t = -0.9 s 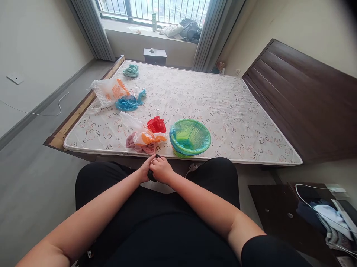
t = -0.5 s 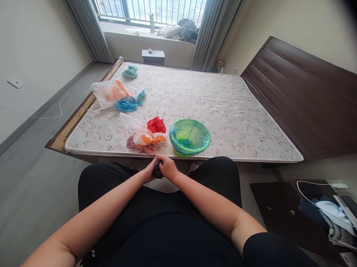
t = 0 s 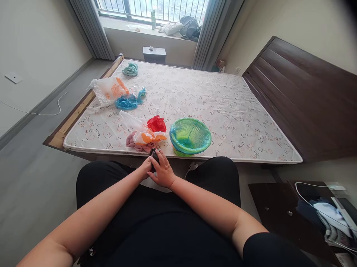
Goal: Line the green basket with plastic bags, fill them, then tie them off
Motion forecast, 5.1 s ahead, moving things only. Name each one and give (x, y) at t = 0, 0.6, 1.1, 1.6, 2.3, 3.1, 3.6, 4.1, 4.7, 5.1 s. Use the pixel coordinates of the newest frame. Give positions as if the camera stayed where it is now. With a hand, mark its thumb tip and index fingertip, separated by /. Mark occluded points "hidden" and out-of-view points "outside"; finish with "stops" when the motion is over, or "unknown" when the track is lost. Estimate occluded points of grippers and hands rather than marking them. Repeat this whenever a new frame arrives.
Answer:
crumpled black bundle: (154, 160) (161, 156) (183, 134) (186, 142) (186, 142) (171, 141) (163, 140) (170, 143) (173, 142) (173, 142)
green plastic basket: (190, 136) (190, 136) (190, 136) (190, 136) (190, 137) (173, 135) (165, 134) (174, 137) stops
blue bag with red drawstring: (190, 136) (190, 136) (190, 136) (190, 136) (190, 136) (173, 135) (165, 133) (174, 136) stops
right hand: (150, 170)/(150, 156) (164, 151)/(160, 150) (188, 134)/(187, 128) (188, 127)/(185, 126) (211, 136)/(208, 136) (191, 135)/(188, 135) (182, 134)/(183, 133) (190, 143)/(191, 137) (196, 145)/(194, 145) (191, 147)/(192, 147)

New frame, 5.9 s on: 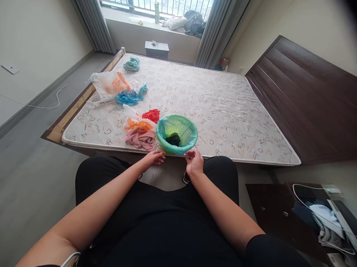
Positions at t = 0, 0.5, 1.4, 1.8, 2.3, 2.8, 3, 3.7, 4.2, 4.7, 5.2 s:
crumpled black bundle: (173, 139) (173, 139) (175, 142) (170, 144) (169, 144) (169, 145) (170, 145) (172, 147) (172, 148) (170, 156) (167, 162)
green plastic basket: (177, 135) (179, 136) (181, 139) (178, 140) (176, 141) (177, 141) (177, 142) (177, 143) (177, 144) (172, 153) (168, 163)
blue bag with red drawstring: (177, 135) (179, 136) (182, 139) (178, 140) (176, 141) (177, 141) (176, 142) (176, 143) (175, 144) (170, 153) (167, 163)
left hand: (165, 153)/(165, 154) (161, 150)/(161, 151) (159, 149)/(159, 149) (157, 145)/(156, 146) (154, 145)/(150, 145) (156, 146)/(153, 145) (156, 145)/(153, 145) (150, 143)/(148, 145) (154, 145)/(152, 147) (147, 138)/(152, 139) (151, 143)/(152, 141)
right hand: (194, 149)/(193, 153) (201, 145)/(201, 148) (193, 147)/(197, 146) (192, 148)/(195, 146) (193, 147)/(194, 143) (194, 146)/(194, 141) (193, 147)/(193, 142) (194, 146)/(195, 142) (194, 146)/(195, 142) (191, 150)/(189, 144) (189, 155)/(182, 148)

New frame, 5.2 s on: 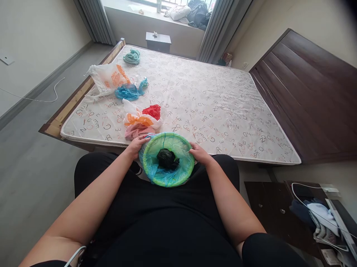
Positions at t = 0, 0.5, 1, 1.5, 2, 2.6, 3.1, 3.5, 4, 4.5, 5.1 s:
crumpled black bundle: (167, 159) (165, 162) (164, 163) (164, 162) (166, 148) (170, 138) (170, 136) (170, 139) (172, 140) (176, 141) hidden
green plastic basket: (168, 159) (164, 164) (163, 165) (165, 162) (170, 144) (174, 132) stops
blue bag with red drawstring: (167, 159) (164, 165) (163, 167) (165, 164) (169, 150) (172, 142) (171, 140) (172, 140) (171, 137) (169, 144) (168, 143)
left hand: (152, 139)/(152, 137) (155, 139)/(155, 139) (155, 144)/(153, 146) (163, 147)/(162, 148) (154, 142)/(151, 136) (153, 138)/(152, 140) (143, 131)/(145, 129) unknown
right hand: (190, 153)/(183, 145) (183, 157)/(173, 149) (182, 158)/(173, 149) (182, 154)/(176, 146) (190, 146)/(187, 141) (193, 137)/(196, 141) (203, 135)/(207, 138) (212, 133)/(216, 131) (215, 128)/(217, 125) (191, 126)/(192, 121) (175, 132)/(179, 114)

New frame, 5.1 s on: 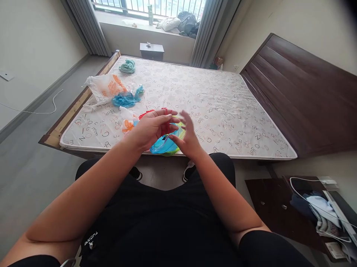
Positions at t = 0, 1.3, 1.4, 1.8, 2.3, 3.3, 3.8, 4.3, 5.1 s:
blue bag with red drawstring: (162, 145) (158, 139) (158, 138) (163, 142) (162, 137) (160, 137) (160, 138) (170, 144) (171, 138)
left hand: (176, 116)/(177, 114) (172, 104)/(174, 105) (169, 104)/(171, 105) (169, 111)/(171, 114) (146, 101)/(148, 107) (179, 139)/(175, 122) (184, 144)/(183, 145) (181, 139)/(178, 145) (173, 133)/(173, 135)
right hand: (169, 134)/(173, 117) (160, 131)/(159, 129) (161, 132)/(160, 131) (168, 122)/(167, 120) (169, 128)/(169, 119) (179, 116)/(175, 120) (189, 114)/(179, 111) (175, 139)/(171, 135) (170, 150)/(171, 152)

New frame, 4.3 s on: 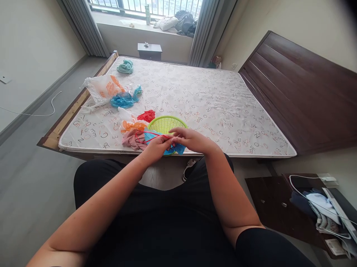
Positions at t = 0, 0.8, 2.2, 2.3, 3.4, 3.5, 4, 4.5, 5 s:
blue bag with red drawstring: (167, 145) (168, 139) (165, 142) (166, 144) (167, 142) (168, 142) (164, 139) stops
left hand: (177, 139)/(175, 145) (170, 133)/(170, 135) (166, 144)/(171, 142) (165, 142)/(169, 142) (160, 138)/(163, 140) (159, 138)/(162, 140) (153, 135)/(156, 140) (141, 129)/(140, 139) (138, 131)/(145, 136)
right hand: (172, 139)/(168, 135) (167, 150)/(168, 152) (174, 140)/(171, 139) (172, 141)/(170, 137) (185, 129)/(187, 128) (188, 129)/(191, 127) (193, 128)/(196, 128) (192, 134)/(197, 131) (183, 138)/(183, 131)

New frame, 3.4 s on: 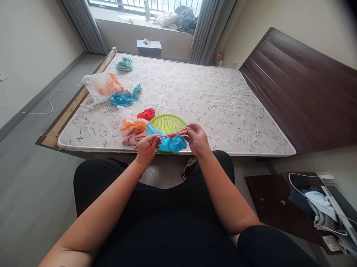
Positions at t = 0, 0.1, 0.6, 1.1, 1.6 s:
left hand: (160, 136)/(163, 138) (160, 136)/(162, 139) (154, 134)/(156, 139) (141, 127)/(140, 138) (138, 130)/(146, 135)
right hand: (186, 127)/(188, 127) (188, 127)/(191, 125) (193, 127)/(197, 126) (193, 132)/(197, 130) (184, 137)/(184, 129)

